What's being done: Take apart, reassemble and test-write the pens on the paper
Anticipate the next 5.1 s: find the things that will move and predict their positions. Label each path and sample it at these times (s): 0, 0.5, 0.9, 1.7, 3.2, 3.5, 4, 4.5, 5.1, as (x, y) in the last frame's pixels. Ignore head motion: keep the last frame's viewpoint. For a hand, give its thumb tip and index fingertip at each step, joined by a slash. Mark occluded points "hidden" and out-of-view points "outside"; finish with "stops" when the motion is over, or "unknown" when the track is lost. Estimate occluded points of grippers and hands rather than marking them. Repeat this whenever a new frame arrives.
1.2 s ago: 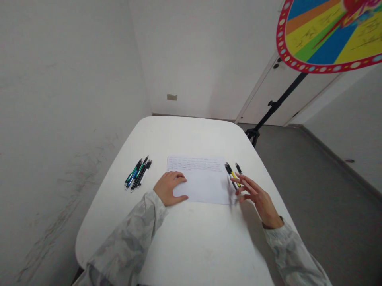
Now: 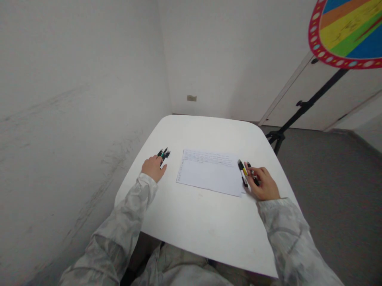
white pen with black grip: (164, 160) (171, 163) (207, 174) (206, 168) (206, 170) (205, 169) (204, 169) (199, 167) (200, 168)
silver pen tip cone: hidden hidden hidden hidden hidden hidden (224, 167) (217, 168) (216, 167)
left hand: (165, 165)/(162, 164) (169, 166)/(167, 167) (203, 178)/(202, 177) (202, 168)/(202, 168) (201, 169)/(201, 170) (201, 169)/(201, 169) (200, 167)/(199, 169) (194, 167)/(193, 168) (194, 168)/(195, 168)
right hand: (247, 177)/(247, 171) (252, 175)/(250, 172) (221, 169)/(220, 168) (223, 171)/(222, 172) (223, 172)/(222, 179) (221, 173)/(219, 177) (228, 170)/(226, 167) (219, 174)/(214, 171) (217, 170)/(215, 171)

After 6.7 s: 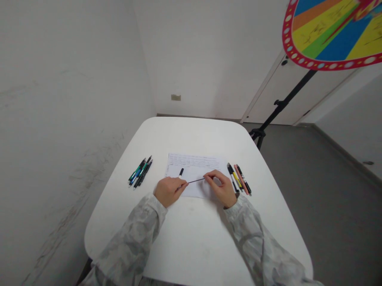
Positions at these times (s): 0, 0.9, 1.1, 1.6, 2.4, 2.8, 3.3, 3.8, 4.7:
thin pen refill: (196, 180) (189, 180) (189, 180) (189, 180) (189, 180) (190, 178) (187, 174) (184, 170) (186, 176)
left hand: (187, 185)/(186, 186) (186, 189)/(182, 193) (190, 190)/(183, 193) (174, 179)/(174, 174) (174, 183)/(175, 173) (190, 184)/(185, 184) (191, 187)/(187, 180) (182, 178)/(179, 178) (182, 177)/(182, 179)
right hand: (206, 176)/(205, 179) (199, 181)/(198, 183) (199, 181)/(198, 182) (214, 180)/(211, 170) (212, 185)/(209, 174) (194, 181)/(193, 177) (195, 181)/(193, 179) (194, 182)/(191, 179) (205, 175)/(205, 175)

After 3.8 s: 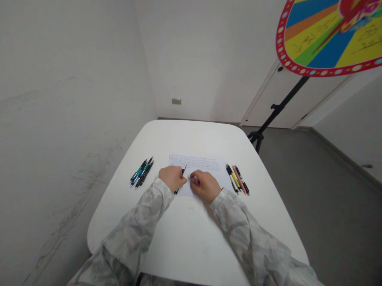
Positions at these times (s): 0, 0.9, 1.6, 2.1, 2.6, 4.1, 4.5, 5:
white pen with black grip: (177, 190) (177, 190) (177, 190) (177, 190) (177, 190) (177, 190) (177, 190) (178, 180)
thin pen refill: (184, 171) (186, 176) (193, 179) (193, 178) (194, 179) (194, 180) (194, 180) (202, 172)
left hand: (182, 178)/(179, 178) (182, 178)/(182, 179) (186, 181)/(188, 179) (186, 180)/(187, 179) (186, 181)/(187, 180) (187, 181)/(189, 180) (189, 183)/(190, 181) (181, 178)/(177, 178)
right hand: (194, 182)/(191, 179) (204, 175)/(205, 175) (204, 177)/(204, 177) (204, 178)/(203, 177) (205, 177)/(205, 176) (201, 179)/(200, 179) (197, 181)/(197, 179) (205, 173)/(206, 172)

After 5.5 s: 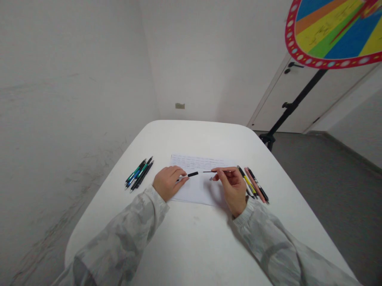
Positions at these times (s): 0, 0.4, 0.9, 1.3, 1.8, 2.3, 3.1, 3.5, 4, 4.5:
thin pen refill: (212, 172) (211, 172) (205, 176) (204, 177) (204, 179) hidden hidden hidden hidden hidden
left hand: (188, 177)/(185, 177) (188, 177)/(184, 177) (190, 181)/(187, 178) (191, 182)/(189, 179) (191, 183)/(190, 180) stops
right hand: (219, 171)/(220, 172) (218, 172)/(219, 173) (212, 175)/(212, 175) (203, 182)/(204, 170) (208, 182)/(207, 182) (206, 182)/(205, 184) (204, 181)/(205, 188) (210, 183)/(211, 177) (210, 178)/(210, 176) (207, 182)/(206, 179)

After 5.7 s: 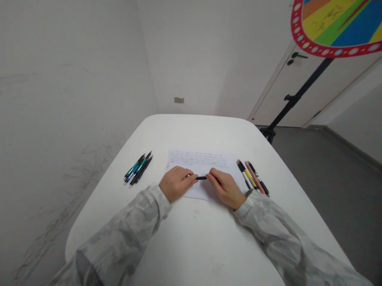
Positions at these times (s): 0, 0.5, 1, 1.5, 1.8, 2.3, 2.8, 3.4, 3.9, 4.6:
white pen with black grip: (195, 178) (195, 177) (196, 179) (197, 180) (197, 179) (191, 180) (230, 154) (226, 154) (225, 154) (219, 164)
left hand: (196, 180)/(198, 177) (196, 180)/(198, 176) (198, 181)/(199, 178) (199, 183)/(199, 178) (200, 183)/(200, 177) (198, 183)/(192, 179) (196, 209)/(197, 188) (197, 206)/(199, 188) stops
right hand: (206, 175)/(211, 184) (209, 174)/(214, 186) (207, 175)/(216, 185) (208, 175)/(216, 185) (209, 172)/(217, 185) (205, 180)/(192, 174) (238, 140)/(233, 163) (237, 142)/(230, 161) (237, 140)/(227, 160) (203, 163)/(207, 165)

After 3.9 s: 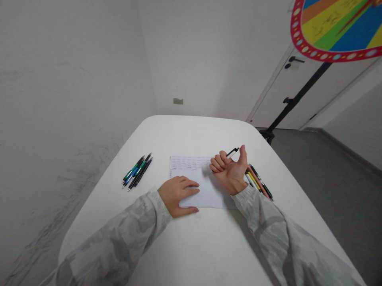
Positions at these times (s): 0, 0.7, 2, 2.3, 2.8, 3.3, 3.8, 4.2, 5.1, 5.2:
white pen with black grip: (227, 156) (221, 167) (216, 168) (217, 167) (217, 167) (218, 167) (221, 164) (252, 175) (262, 178) (262, 178)
left hand: (198, 211)/(200, 193) (197, 210)/(200, 192) (197, 209)/(200, 192) (197, 210)/(200, 193) (197, 210)/(200, 193) (197, 209)/(200, 192) (197, 210)/(199, 192) (196, 209)/(199, 192) (143, 175)/(139, 177) (143, 175)/(139, 178)
right hand: (240, 143)/(229, 163) (204, 165)/(208, 168) (203, 167)/(208, 171) (204, 167)/(209, 171) (205, 166)/(209, 171) (206, 166)/(211, 171) (207, 160)/(209, 163) (253, 178)/(242, 165) (257, 185)/(254, 169) (257, 185)/(254, 169)

